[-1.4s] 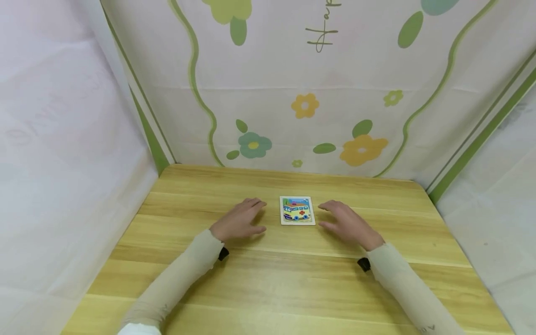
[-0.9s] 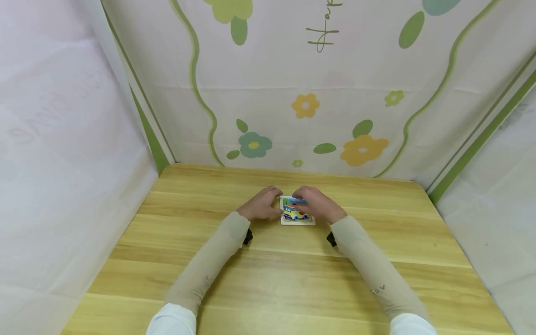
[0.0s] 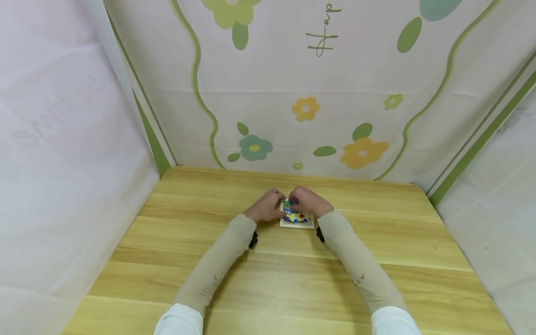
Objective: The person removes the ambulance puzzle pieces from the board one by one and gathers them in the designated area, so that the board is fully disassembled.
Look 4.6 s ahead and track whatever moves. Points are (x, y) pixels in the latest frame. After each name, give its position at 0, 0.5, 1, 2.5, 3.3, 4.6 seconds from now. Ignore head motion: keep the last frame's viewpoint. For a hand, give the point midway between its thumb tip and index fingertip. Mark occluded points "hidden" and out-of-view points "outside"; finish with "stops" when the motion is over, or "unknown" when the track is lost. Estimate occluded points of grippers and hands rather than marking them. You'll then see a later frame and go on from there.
green tree corner puzzle piece: (286, 205) (287, 205) (288, 205) (292, 199) (324, 204) hidden
right hand: (289, 208) (290, 207) (291, 207) (297, 198) (329, 202) (298, 209)

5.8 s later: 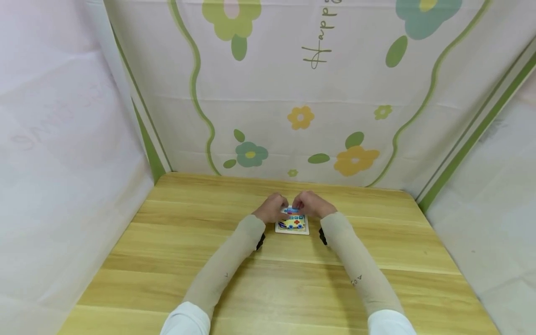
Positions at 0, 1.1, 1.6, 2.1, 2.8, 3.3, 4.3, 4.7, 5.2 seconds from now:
blue sky and red siren puzzle piece: (291, 210) (290, 209) (298, 207) (328, 208) (335, 212) (335, 211) hidden hidden hidden
right hand: (295, 214) (294, 209) (303, 205) (333, 208) (340, 210) (339, 210) (306, 212) stops

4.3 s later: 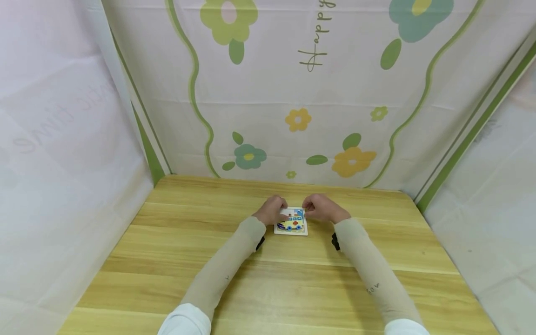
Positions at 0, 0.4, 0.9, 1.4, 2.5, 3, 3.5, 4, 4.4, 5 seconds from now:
blue sky corner puzzle piece: (299, 212) (299, 212) (299, 213) (299, 213) (299, 212) (305, 208) (345, 207) (352, 213) stops
right hand: (304, 213) (303, 216) (302, 216) (303, 216) (301, 210) (307, 205) (348, 205) (357, 210) (354, 210) (343, 208)

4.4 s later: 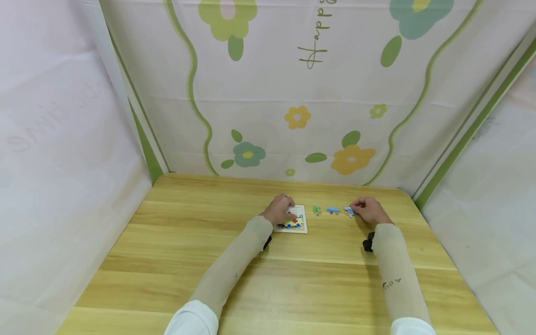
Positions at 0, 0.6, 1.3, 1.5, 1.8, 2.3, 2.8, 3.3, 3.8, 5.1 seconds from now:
ambulance windshield puzzle piece: hidden hidden (280, 217) (280, 217) (280, 218) (281, 217) (283, 213) (309, 214) (320, 222) (320, 222)
left hand: (296, 213) (294, 211) (282, 216) stops
right hand: (353, 208) (342, 206) (287, 217) (285, 218) (284, 220) (284, 217) (288, 214) (314, 214) (325, 220) (296, 216)

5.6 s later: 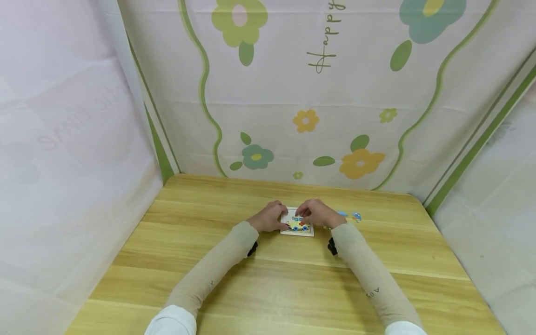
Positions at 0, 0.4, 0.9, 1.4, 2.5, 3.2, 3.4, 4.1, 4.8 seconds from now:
ambulance side window puzzle piece: (296, 221) (296, 221) (297, 221) (296, 218) (345, 228) stops
left hand: (289, 222) (294, 223) (295, 223) (295, 223) (295, 222) (295, 222) (295, 223) (295, 223) (302, 224)
right hand: (299, 220) (300, 220) (299, 219) (297, 214) (348, 222) (344, 220) (340, 219) (309, 223) (308, 224)

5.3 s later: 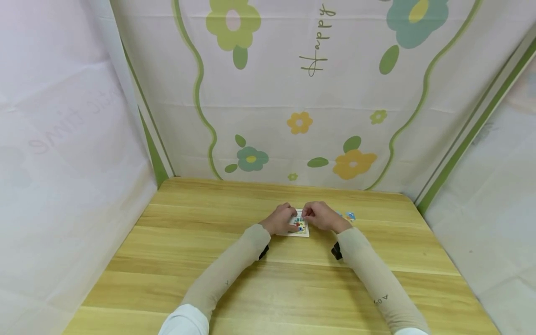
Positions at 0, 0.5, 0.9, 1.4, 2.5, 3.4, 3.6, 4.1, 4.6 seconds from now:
ambulance rear window puzzle piece: (301, 222) (317, 219) (341, 221) (355, 227) hidden (353, 228) stops
left hand: (298, 224) (299, 224) (299, 224) (299, 224) (296, 220) (280, 227) stops
right hand: (305, 219) (322, 217) (347, 219) (360, 224) (342, 224) (290, 225) stops

